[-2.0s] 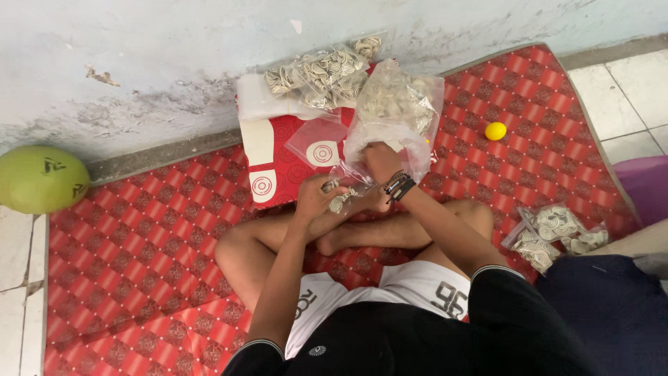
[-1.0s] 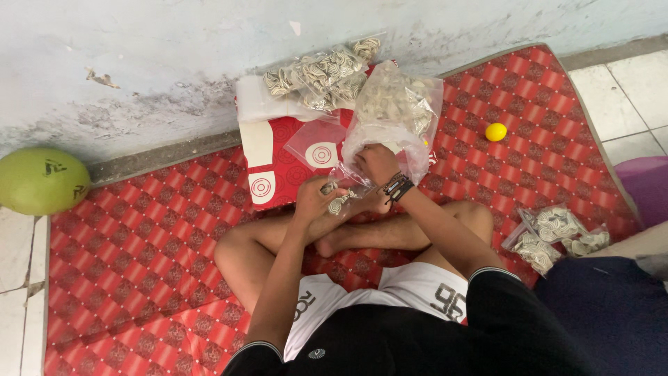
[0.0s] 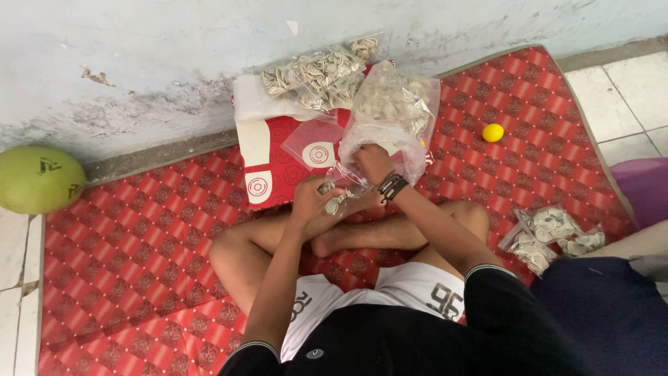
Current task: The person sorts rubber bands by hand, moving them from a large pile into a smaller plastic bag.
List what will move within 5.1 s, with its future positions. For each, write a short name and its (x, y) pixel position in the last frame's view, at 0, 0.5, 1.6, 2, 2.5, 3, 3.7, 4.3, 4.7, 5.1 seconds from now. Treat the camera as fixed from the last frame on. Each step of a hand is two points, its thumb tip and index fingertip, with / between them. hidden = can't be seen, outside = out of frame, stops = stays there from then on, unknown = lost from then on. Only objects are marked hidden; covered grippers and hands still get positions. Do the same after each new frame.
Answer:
left hand: (347, 191)/(335, 184) (348, 192)/(337, 183) (346, 192)/(336, 181) (346, 192)/(336, 183) (346, 191)/(336, 182) (344, 190)/(334, 179) (343, 189)/(333, 182) (343, 189)/(330, 183) (344, 190)/(332, 180) (350, 188)/(339, 169)
right hand: (352, 164)/(357, 161) (354, 158)/(360, 160) (355, 163)/(360, 159) (354, 160)/(357, 160) (355, 158)/(362, 159) (362, 154)/(359, 153) (352, 178)/(348, 173) (347, 176)/(341, 179) (337, 179)/(344, 189) (340, 176)/(349, 191)

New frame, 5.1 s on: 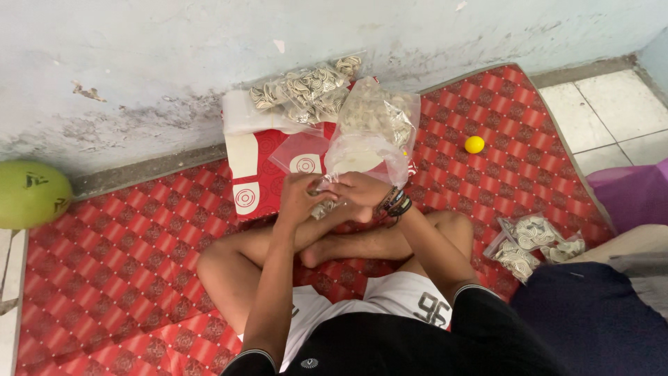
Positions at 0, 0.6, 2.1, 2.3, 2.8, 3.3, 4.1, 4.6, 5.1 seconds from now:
small clear zip bag of rubber bands: (324, 200) (308, 134) (301, 166) (301, 168) (298, 170) (302, 181) (306, 178) stops
left hand: (338, 198)/(327, 179) (310, 141)/(299, 130) (314, 167)/(306, 161) (314, 173)/(306, 160) (289, 166)/(295, 166) (289, 174)/(299, 170) (292, 171)/(302, 168) stops
right hand: (328, 185)/(337, 201) (339, 127)/(344, 131) (319, 176)/(320, 180) (320, 175)/(316, 174) (355, 186)/(352, 169) (353, 165)/(358, 163) (343, 150)/(347, 157) (344, 154)/(349, 161) (345, 155)/(351, 161)

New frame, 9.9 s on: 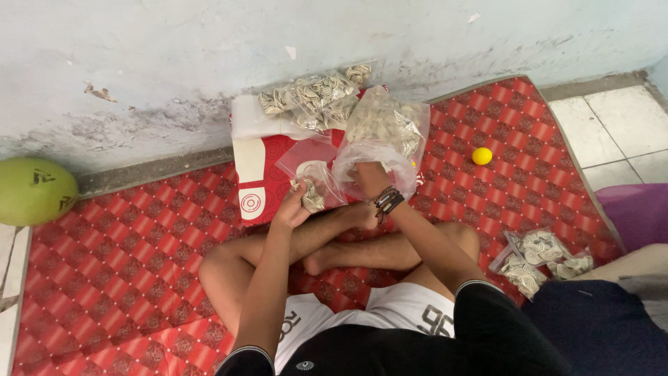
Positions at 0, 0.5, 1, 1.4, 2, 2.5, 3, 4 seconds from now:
right hand: (347, 167)/(354, 168) (365, 172)/(368, 173) (347, 181)/(346, 178) (349, 177)/(351, 179) (350, 180)/(347, 176) (358, 181)/(352, 175) (353, 175)/(349, 169) (356, 164)/(359, 170)

